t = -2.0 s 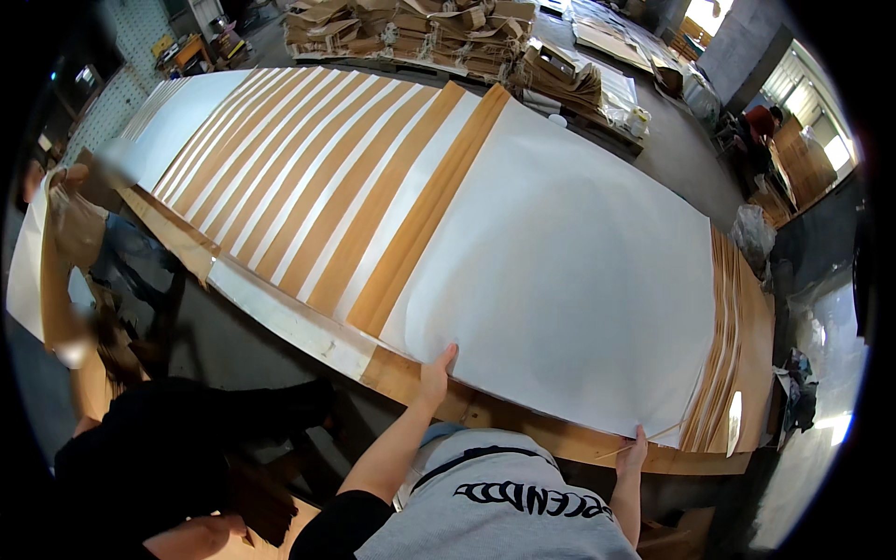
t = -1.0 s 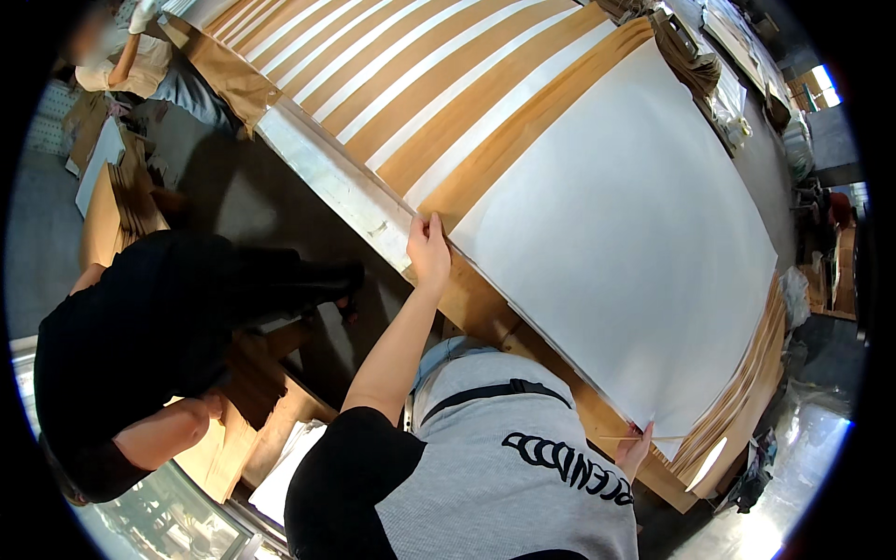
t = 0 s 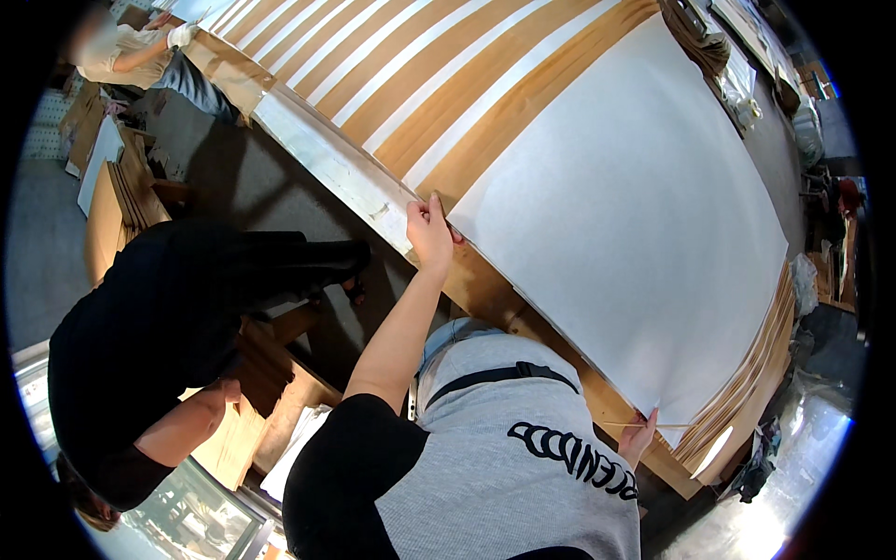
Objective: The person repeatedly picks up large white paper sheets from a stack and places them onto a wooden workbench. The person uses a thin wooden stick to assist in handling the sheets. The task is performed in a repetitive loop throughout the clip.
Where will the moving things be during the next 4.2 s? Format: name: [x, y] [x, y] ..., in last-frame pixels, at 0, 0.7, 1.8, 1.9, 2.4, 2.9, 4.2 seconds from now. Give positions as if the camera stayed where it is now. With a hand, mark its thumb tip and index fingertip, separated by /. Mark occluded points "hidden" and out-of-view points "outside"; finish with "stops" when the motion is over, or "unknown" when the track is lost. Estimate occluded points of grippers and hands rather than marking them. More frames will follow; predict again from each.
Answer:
thin wooden stick: [645, 424] hidden [648, 409] [645, 406] [649, 411] [634, 419] [576, 503]
large white paper sheet: [633, 224] [630, 223] [651, 263] [653, 263] [657, 269] [670, 273] hidden
bunch of brown paper sheets: [525, 102] [540, 119] [721, 256] [721, 256] [721, 256] [721, 256] hidden
left hand: [435, 197]/[436, 211] [429, 196]/[431, 213] [510, 286]/[519, 281] [510, 285]/[519, 280] [510, 281]/[519, 276] [505, 282]/[515, 279] [623, 484]/[622, 483]
right hand: [658, 412]/[655, 402] [653, 410]/[652, 403] [643, 400]/[633, 403] [641, 398]/[638, 400] [646, 401]/[639, 398] [639, 410]/[625, 410] [573, 507]/[569, 502]

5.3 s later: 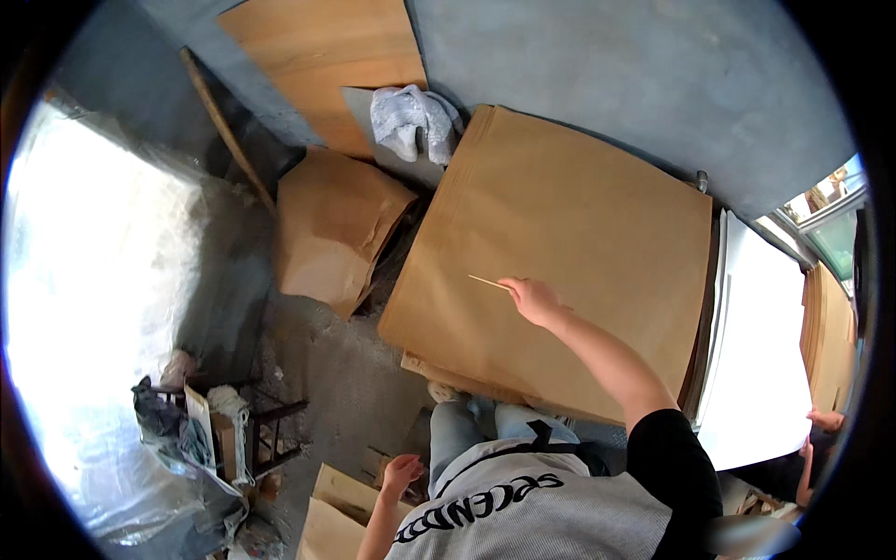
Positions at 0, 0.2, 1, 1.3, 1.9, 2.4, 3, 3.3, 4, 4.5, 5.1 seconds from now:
thin wooden stick: [514, 290] [493, 258] [521, 263] [534, 260] [494, 294] [460, 301] [484, 326] [481, 342] [480, 312] [461, 305] [462, 303]
bunch of brown paper sheets: [560, 252] [560, 252] [556, 258] [563, 259] [550, 254] [549, 259] [554, 269] [557, 279] [554, 277] stops
left hand: [416, 460]/[419, 457] [389, 435]/[393, 436] [411, 344]/[426, 330] [404, 349]/[424, 337] [402, 315]/[412, 311] [410, 282]/[413, 279] [436, 289]/[435, 286] [438, 319]/[430, 321] [438, 316]/[430, 319] [429, 306]/[431, 311] [426, 308]/[431, 311]
right hand: [514, 289]/[508, 285] [490, 260]/[479, 253] [512, 262]/[508, 254] [523, 257]/[521, 249] [482, 296]/[476, 284] [454, 309]/[454, 308] [480, 330]/[474, 320] [479, 343]/[477, 330] [477, 316]/[472, 304] [457, 310]/[456, 308] [466, 311]/[469, 316]

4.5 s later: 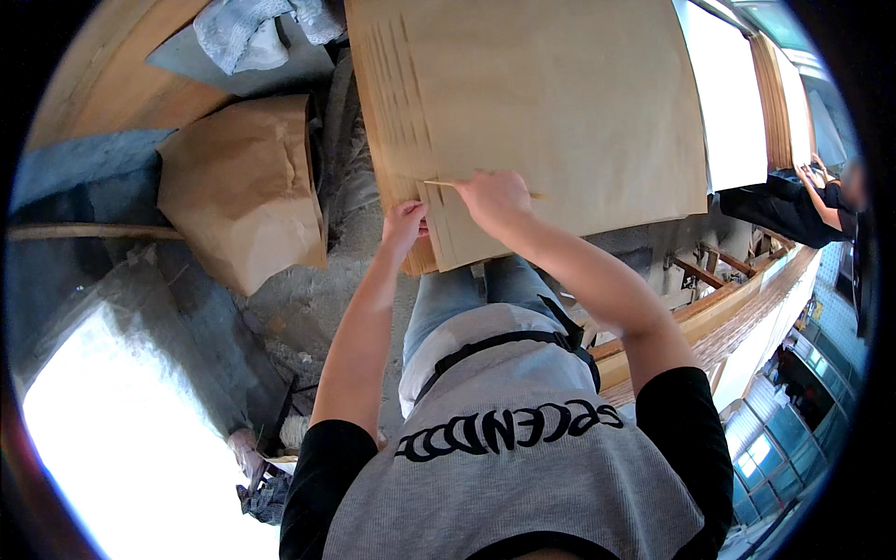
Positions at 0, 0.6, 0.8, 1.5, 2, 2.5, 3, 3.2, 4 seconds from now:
thin wooden stick: [479, 188] [484, 187] [549, 203] [657, 221] [658, 198] [664, 220] [664, 230] [664, 223] [635, 198]
bunch of brown paper sheets: [553, 112] [553, 115] [552, 117] [575, 92] [557, 81] [539, 105] [541, 115] [555, 125] [574, 131]
left hand: [426, 205]/[429, 208] [429, 211]/[432, 209] [449, 255]/[452, 240] [498, 226]/[499, 227] [491, 231]/[494, 233] [514, 220]/[519, 227] [518, 220]/[522, 225] [527, 235]/[531, 238] [560, 231]/[560, 236]
right hand: [480, 197]/[474, 195] [497, 195]/[499, 197] [547, 232]/[547, 230] [649, 207]/[646, 221] [646, 191]/[645, 197] [655, 195]/[653, 203] [662, 203]/[660, 210] [661, 207]/[660, 217] [636, 198]/[626, 195]

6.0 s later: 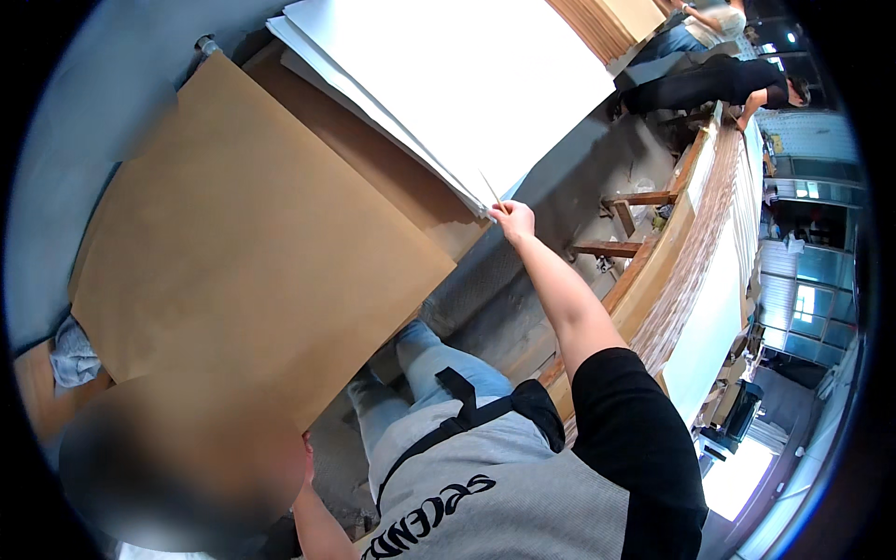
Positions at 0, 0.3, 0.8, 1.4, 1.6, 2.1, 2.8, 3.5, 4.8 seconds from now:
thin wooden stick: [501, 204] [508, 203] [528, 186] [222, 416] [247, 439] hidden hidden [482, 254] [435, 313]
bunch of brown paper sheets: [252, 252] [248, 267] [239, 270] [157, 328] [166, 364] hidden hidden [221, 440] [160, 429]
large white paper sheet: [469, 77] [465, 85] [449, 55] [243, 349] [210, 356] [186, 363] [217, 325] [231, 331] [233, 333]
left hand: [280, 434]/[291, 430] [280, 437]/[289, 431] [291, 431]/[301, 425] [305, 404]/[310, 396] [307, 397]/[310, 388] [313, 414]/[315, 406] [304, 453]/[303, 449] [272, 457]/[277, 458] [267, 479]/[270, 481]
right hand: [493, 211]/[497, 213] [495, 205]/[497, 207] [526, 154]/[524, 156] [236, 430]/[238, 423] [260, 447]/[261, 437] [292, 423]/[300, 421] [432, 211]/[432, 217] [462, 225]/[460, 230] [418, 312]/[421, 326]

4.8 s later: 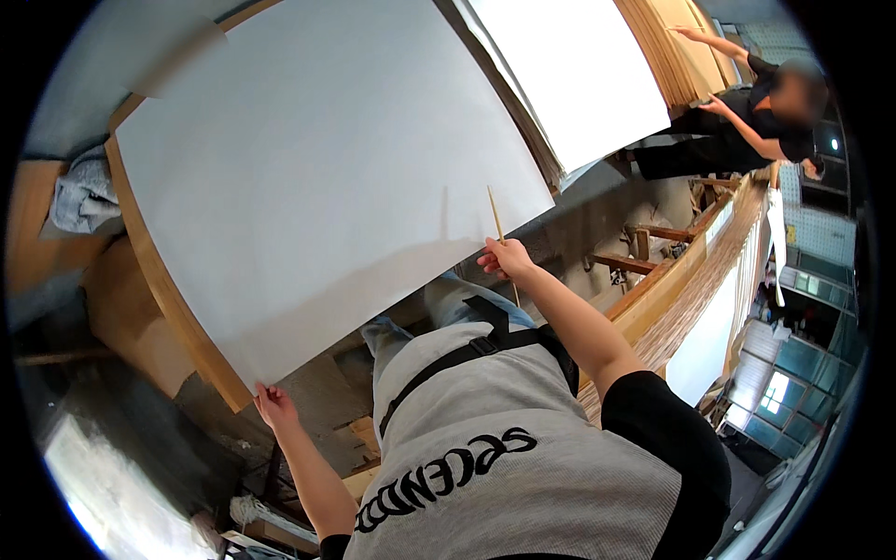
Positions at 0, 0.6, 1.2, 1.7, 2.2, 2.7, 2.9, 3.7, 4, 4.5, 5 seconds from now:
thin wooden stick: [503, 244] [499, 244] [604, 249] [774, 359] [783, 428] [767, 493] [743, 467] [630, 363] [633, 361] [627, 366] [623, 370]
bunch of brown paper sheets: [161, 287] [154, 272] [553, 289] [732, 180] [784, 240] [797, 374] [769, 410] [722, 326] [722, 321] [723, 320] [718, 312]
large white paper sheet: [329, 182] [328, 167] [686, 221] hidden [843, 347] [838, 333] [837, 329] [689, 364] [689, 363] [695, 356] [691, 355]
left hand: [256, 385]/[258, 390] [272, 363]/[287, 363] [107, 91]/[126, 59] unknown
right hand: [488, 238]/[485, 254] [487, 237]/[484, 252] [592, 242]/[578, 255] [776, 350]/[765, 352] [796, 433]/[795, 431] [775, 503]/[777, 497] [727, 516]/[733, 525] [636, 377]/[625, 375] [639, 373]/[626, 374] [634, 377]/[621, 377] [628, 382]/[619, 381]

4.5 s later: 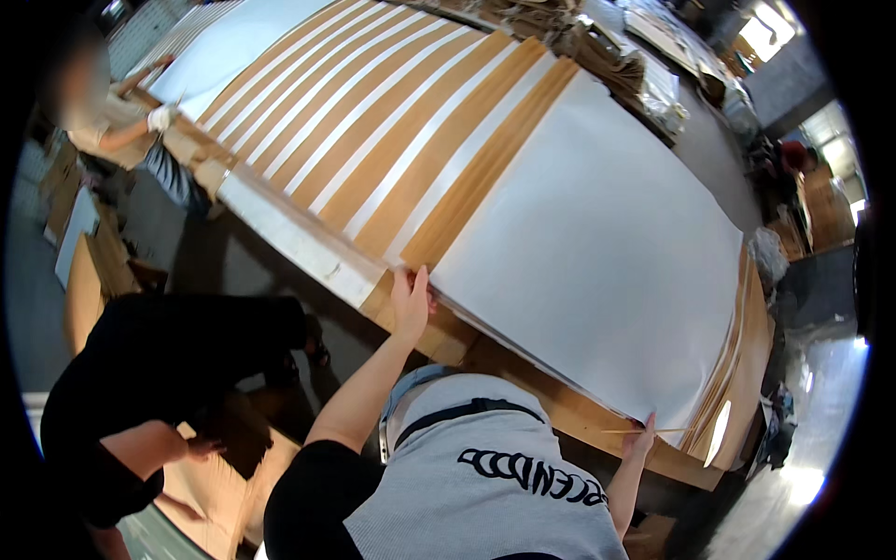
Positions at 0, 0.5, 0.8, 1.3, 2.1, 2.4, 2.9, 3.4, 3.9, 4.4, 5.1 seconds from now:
thin wooden stick: [644, 431] [647, 431] [648, 432] [643, 432] [651, 429] [642, 428] [647, 447] [644, 438] [626, 473] [589, 536] [618, 552]
bunch of brown paper sheets: [490, 161] [477, 180] [474, 179] [470, 188] [490, 160] [490, 160] [490, 160] [490, 160] [490, 160] hidden hidden
large white paper sheet: [602, 245] [596, 247] [598, 246] [593, 253] [605, 278] [610, 286] [632, 292] [658, 316] [687, 338] [687, 338] hidden
left hand: [428, 271]/[429, 279] [419, 274]/[422, 284] [419, 273]/[422, 285] [418, 279]/[391, 259] [485, 328]/[493, 319] [482, 325]/[490, 318] [473, 322]/[482, 315] [462, 318]/[474, 313] [619, 388]/[622, 395] [649, 488]/[647, 492] [689, 515]/[686, 515]
right hand: [655, 414]/[651, 408] [659, 414]/[654, 408] [659, 413]/[654, 410] [656, 415]/[652, 410] [650, 413]/[647, 409] [645, 412]/[638, 409] [651, 429]/[641, 426] [641, 440]/[633, 441] [626, 477]/[622, 472] [590, 538]/[586, 534] [620, 553]/[616, 550]

